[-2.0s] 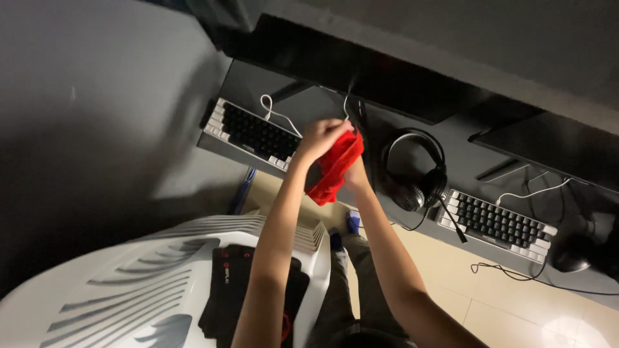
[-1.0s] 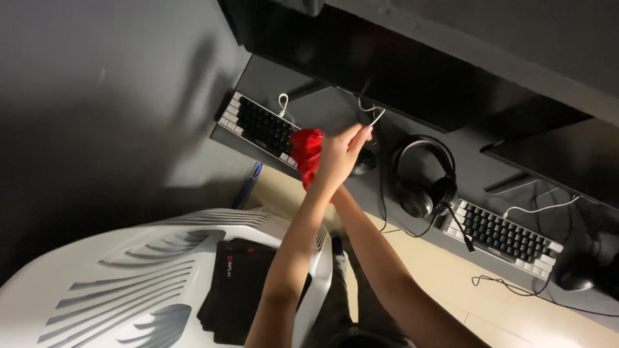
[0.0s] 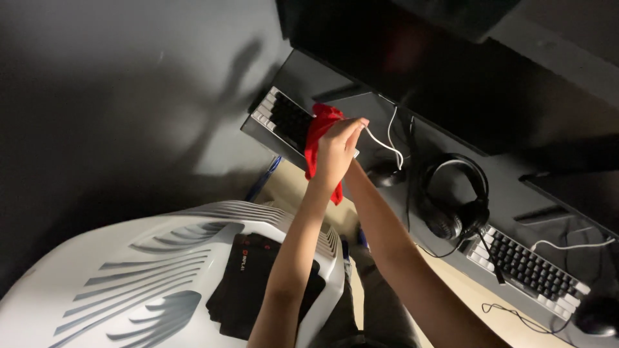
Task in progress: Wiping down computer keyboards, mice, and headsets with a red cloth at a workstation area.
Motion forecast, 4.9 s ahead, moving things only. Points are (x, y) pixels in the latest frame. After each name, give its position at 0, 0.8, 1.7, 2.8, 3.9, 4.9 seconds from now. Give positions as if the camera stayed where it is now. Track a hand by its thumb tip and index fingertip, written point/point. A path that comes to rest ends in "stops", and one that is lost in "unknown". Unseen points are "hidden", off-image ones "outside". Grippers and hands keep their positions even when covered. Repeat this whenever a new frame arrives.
red cloth: (320, 135) (328, 162) (348, 172) (438, 285) (446, 254) (414, 222)
black and white keyboard: (527, 271) (527, 271) (527, 271) (527, 271) (463, 226) (522, 233)
white keyboard cable: (392, 148) (372, 152) (335, 156) stops
left hand: (360, 127)/(362, 121) (326, 118)/(330, 114) (316, 133)/(318, 128) (425, 243)/(427, 235) (378, 216)/(393, 178) (411, 249)/(419, 191)
right hand: (328, 111)/(324, 108) (326, 114)/(335, 114) (355, 170)/(348, 159) (435, 272)/(418, 249) (433, 264)/(443, 229) (395, 223)/(401, 211)

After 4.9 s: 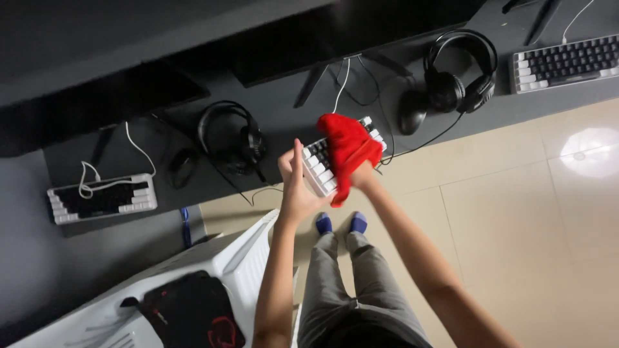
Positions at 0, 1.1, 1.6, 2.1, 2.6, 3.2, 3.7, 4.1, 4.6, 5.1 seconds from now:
red cloth: (350, 150) (363, 138) (393, 159) (362, 149) (385, 142) (380, 157) (311, 150) (338, 164) (321, 160) (326, 131)
black and white keyboard: (337, 158) (321, 157) (319, 154) (319, 178) (341, 170) (364, 166) (311, 173) (306, 204) (282, 192) (324, 181)
left hand: (339, 194)/(294, 141) (298, 190)/(275, 147) (313, 183)/(293, 140) (344, 175)/(336, 131) (356, 172)/(346, 117) (352, 181)/(323, 120) (288, 158)/(277, 134) (308, 215)/(284, 171) (283, 207)/(251, 165) (350, 210)/(350, 175)
right hand: (332, 165)/(333, 148) (345, 164)/(354, 134) (377, 170)/(374, 156) (346, 155)/(349, 135) (384, 127)/(383, 118) (368, 151)/(369, 116) (296, 186)/(293, 167) (310, 162)/(318, 137) (299, 156)/(311, 138) (330, 134)/(328, 123)

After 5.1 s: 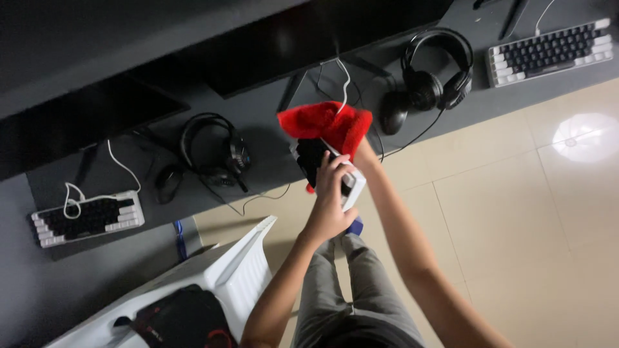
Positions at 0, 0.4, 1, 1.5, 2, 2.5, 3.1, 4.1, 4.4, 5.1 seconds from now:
red cloth: (329, 124) (366, 109) (371, 92) (374, 135) (374, 147) (344, 166) (334, 144) (336, 144) (341, 148) (412, 164)
black and white keyboard: (321, 168) (328, 142) (315, 128) (307, 133) (302, 140) (305, 147) stops
left hand: (350, 202)/(351, 167) (370, 189)/(376, 159) (357, 159)/(362, 138) (364, 145)/(356, 139) (356, 145)/(345, 123) (323, 125)/(318, 125) (321, 118)/(324, 110) (316, 142)/(316, 140) (322, 138)/(319, 126) (420, 181)/(429, 167)
right hand: (333, 126)/(330, 115) (374, 94)/(369, 91) (371, 70)/(367, 67) (384, 130)/(379, 131) (371, 142)/(367, 135) (354, 173)/(352, 151) (344, 111)/(332, 105) (326, 91)/(324, 92) (352, 123)/(345, 116) (390, 175)/(398, 164)

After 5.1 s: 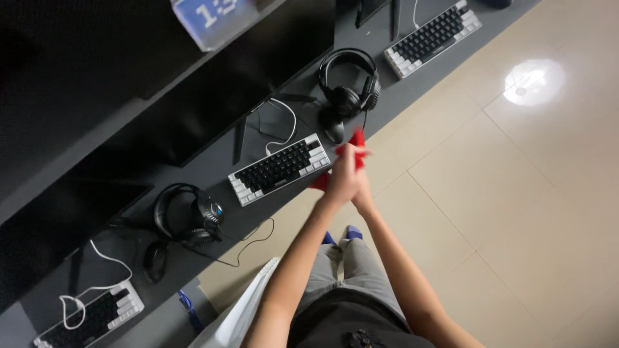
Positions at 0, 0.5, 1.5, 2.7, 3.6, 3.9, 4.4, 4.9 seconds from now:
red cloth: (354, 155) (339, 161) (303, 141) (293, 149) (291, 162) (312, 169) (303, 160) (349, 155)
black headset cable: (365, 121) (365, 121) (365, 121) (365, 121) (365, 121) (365, 121) (318, 144) (313, 149)
left hand: (362, 165)/(363, 150) (300, 134)/(303, 131) (274, 147)/(273, 144) (287, 156)/(292, 159) (254, 129)/(256, 133) (251, 128)/(253, 129) (283, 143)/(289, 145) (298, 151)/(307, 149)
right hand: (345, 172)/(348, 161) (343, 151)/(328, 145) (289, 125)/(281, 127) (264, 109)/(254, 117) (289, 153)/(279, 151) (307, 165)/(297, 154) (291, 172)/(286, 160) (338, 188)/(331, 164)

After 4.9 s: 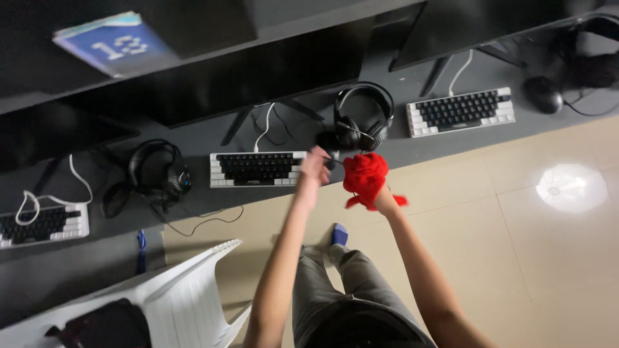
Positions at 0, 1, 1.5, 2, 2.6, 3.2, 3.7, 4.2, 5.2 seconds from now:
red cloth: (366, 179) (357, 171) (372, 167) (369, 172) (361, 176) (377, 152) (370, 166) (345, 171) (319, 174)
black computer mouse: (328, 147) (328, 147) (328, 147) (328, 147) (328, 147) (328, 147) (328, 147) (318, 141) (299, 157)
black headset cable: (337, 161) (393, 175) (348, 154) (338, 162) (320, 163) (327, 192) (332, 177) stops
left hand: (318, 156)/(326, 158) (338, 158)/(348, 156) (303, 140)/(315, 147) (347, 169)/(348, 161) (310, 162)/(323, 170) (300, 176)/(301, 175) (306, 172)/(309, 166) (315, 154)/(302, 133) (285, 170)/(294, 153)
right hand: (343, 206)/(346, 181) (340, 178)/(334, 158) (345, 169)/(352, 153) (355, 179)/(347, 159) (346, 187)/(343, 166) (385, 153)/(384, 142) (386, 164)/(377, 149) (343, 176)/(338, 169) (307, 176)/(313, 161)

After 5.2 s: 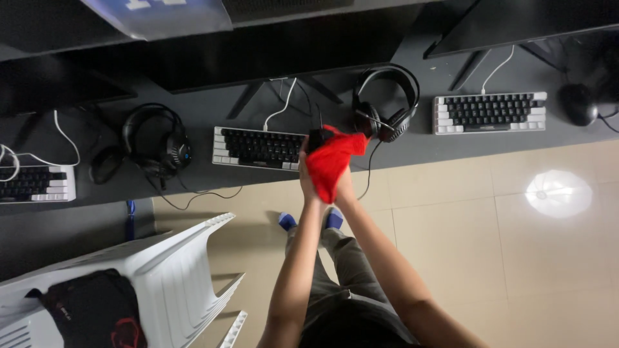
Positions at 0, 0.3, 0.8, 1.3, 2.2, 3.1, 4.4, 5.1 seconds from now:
red cloth: (333, 162) (341, 167) (345, 171) (329, 136) (329, 135) (328, 139) (364, 188) (368, 169)
black computer mouse: (318, 142) (325, 147) (325, 199) (311, 210) (317, 166) (311, 164) (317, 129) (317, 129)
left hand: (300, 154)/(311, 138) (313, 156)/(326, 149) (331, 186)/(327, 175) (316, 210)/(321, 197) (320, 140)/(316, 140) (301, 139)/(304, 141) (330, 153)/(335, 143) (322, 146)/(311, 105)
right hand: (320, 162)/(328, 148) (330, 172)/(337, 157) (336, 179)/(334, 160) (340, 108)/(328, 111) (327, 128)/(320, 121) (334, 114)/(326, 107) (340, 182)/(365, 158) (351, 170)/(360, 144)

